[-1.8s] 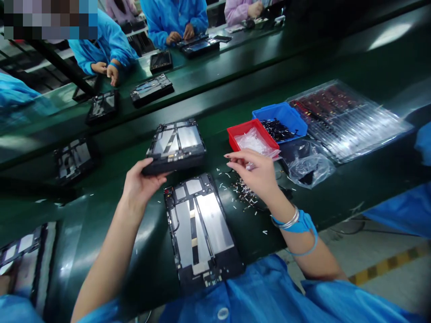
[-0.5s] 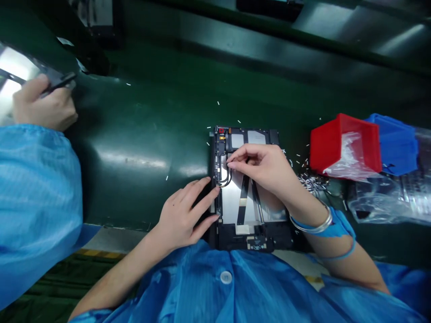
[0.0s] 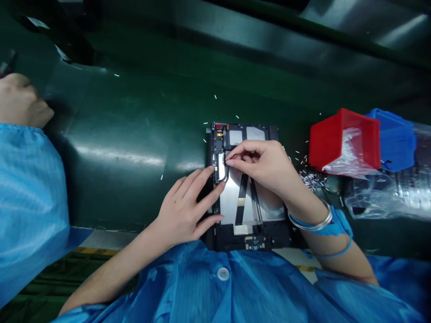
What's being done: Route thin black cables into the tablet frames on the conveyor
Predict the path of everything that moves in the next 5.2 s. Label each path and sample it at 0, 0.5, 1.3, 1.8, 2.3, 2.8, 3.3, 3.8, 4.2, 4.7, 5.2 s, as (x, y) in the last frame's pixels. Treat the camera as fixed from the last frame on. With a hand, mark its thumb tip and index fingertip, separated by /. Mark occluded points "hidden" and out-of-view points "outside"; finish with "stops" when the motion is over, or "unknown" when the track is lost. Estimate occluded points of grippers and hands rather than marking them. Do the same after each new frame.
black tablet frame with silver panels: (248, 187) (248, 187) (248, 187) (254, 158) (253, 37) (169, 23) stops
thin black cable: (225, 177) (225, 174) (229, 178) (241, 130) hidden hidden hidden hidden hidden hidden hidden
thin black cable: hidden hidden hidden hidden hidden hidden (352, 160) (306, 158) (290, 154) (290, 165) (294, 167)
left hand: (222, 214)/(224, 185) (223, 214)/(228, 186) (216, 190)/(224, 162) (227, 198)/(214, 147) (244, 50)/(241, 30) (262, 92)/(261, 73) (318, 166)/(318, 151) (295, 168)/(312, 166) (286, 158)/(284, 166) (284, 164)/(291, 172) (291, 168)/(288, 181)
right hand: (226, 161)/(226, 162) (225, 161)/(225, 163) (284, 189)/(285, 173) (319, 183)/(295, 159) (387, 147)/(385, 147) (398, 152)/(393, 154) (373, 151)/(363, 153) (317, 157)/(307, 157) (367, 148)/(354, 141) (325, 161)/(312, 158) (304, 169)/(295, 167)

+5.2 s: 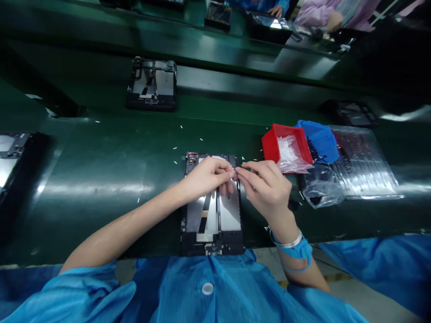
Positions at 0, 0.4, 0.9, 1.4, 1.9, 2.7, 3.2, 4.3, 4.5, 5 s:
black tablet frame with silver panels: (212, 206) (212, 206) (212, 206) (212, 206) (212, 206) (212, 206) (212, 206) (211, 192) (206, 179) (227, 142)
thin black cable: (235, 172) (195, 196) (188, 193) (190, 192) (192, 193) (194, 186) (195, 186) (194, 176) (192, 161) hidden
left hand: (235, 174)/(233, 183) (164, 200)/(171, 191) (175, 218)/(183, 202) (175, 215)/(183, 201) (174, 214)/(184, 201) (186, 222)/(193, 198) (191, 219)/(197, 198) (180, 231)/(172, 199) (181, 206)/(174, 182) unknown
right hand: (243, 172)/(235, 172) (197, 186)/(201, 181) (191, 184)/(194, 181) (192, 183)/(194, 182) (193, 180)/(196, 182) (194, 179)/(195, 181) (196, 177)/(196, 175) (232, 207)/(234, 187) (244, 208)/(241, 187) (298, 225)/(294, 221)

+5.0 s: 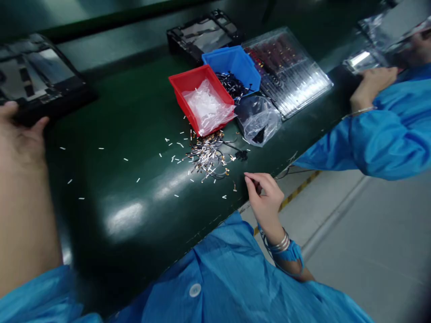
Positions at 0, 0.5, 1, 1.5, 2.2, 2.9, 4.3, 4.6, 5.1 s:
black tablet frame with silver panels: (91, 150) (68, 84) (68, 84) hidden hidden hidden hidden hidden hidden
right hand: (248, 177)/(243, 176) (247, 159)/(241, 159) (243, 168)/(242, 172) (248, 168)/(243, 171) (252, 171)/(246, 174) (244, 173)/(241, 175) (251, 167)/(243, 163) (251, 166)/(246, 163) (248, 171)/(240, 164)

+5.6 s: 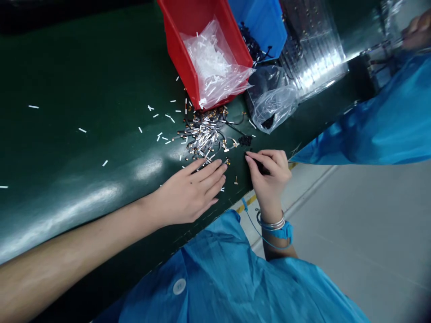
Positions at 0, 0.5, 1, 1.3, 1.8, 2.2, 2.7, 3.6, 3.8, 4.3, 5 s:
thin black cable: hidden hidden hidden hidden hidden (230, 140) (159, 139) (127, 96) (166, 76) (154, 66) (141, 167)
left hand: (220, 199)/(226, 178) (218, 199)/(225, 178) (218, 200)/(225, 176) (216, 196)/(225, 179) (199, 174)/(214, 160) (195, 168)/(215, 153) (179, 144)/(183, 170) (144, 103)/(154, 111) (137, 99)/(150, 109) unknown
right hand: (249, 156)/(246, 155) (232, 166)/(227, 165) (234, 173)/(223, 164) (241, 166)/(235, 165) (215, 167)/(217, 175) (259, 164)/(246, 169) (172, 140)/(153, 138) (130, 79)/(128, 92) (180, 41)/(172, 58) (168, 54)/(139, 55) (144, 148)/(150, 160)

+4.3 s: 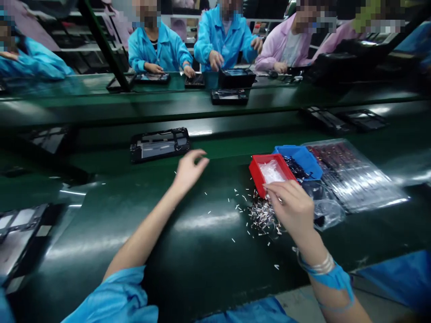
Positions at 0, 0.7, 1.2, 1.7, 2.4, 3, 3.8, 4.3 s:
black tablet frame with silver panels: (160, 144) (183, 148) (214, 230) stops
thin black cable: (263, 191) (257, 223) (213, 237) (191, 234) (192, 231) (191, 226) stops
left hand: (208, 159)/(213, 164) (167, 153)/(174, 157) (211, 316)/(231, 313) (179, 269)/(181, 245) (192, 267)/(190, 240) (194, 269)/(194, 240) (191, 265)/(195, 240) (190, 265)/(196, 240)
right hand: (269, 189)/(260, 188) (261, 218)/(260, 222) (213, 232)/(215, 225) (189, 228)/(186, 222) (189, 223)/(193, 223) (190, 221)/(192, 221) stops

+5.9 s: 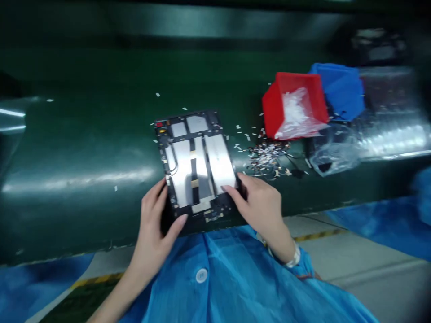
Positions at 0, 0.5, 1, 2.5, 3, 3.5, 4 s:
black tablet frame with silver panels: (196, 170) (185, 110) (170, 31) hidden hidden hidden hidden
right hand: (227, 184)/(234, 179) (290, 189)/(284, 191) (281, 191)/(276, 194) (301, 186)/(296, 188) (278, 185)/(270, 185) (284, 193)/(271, 185) (295, 167)/(290, 169)

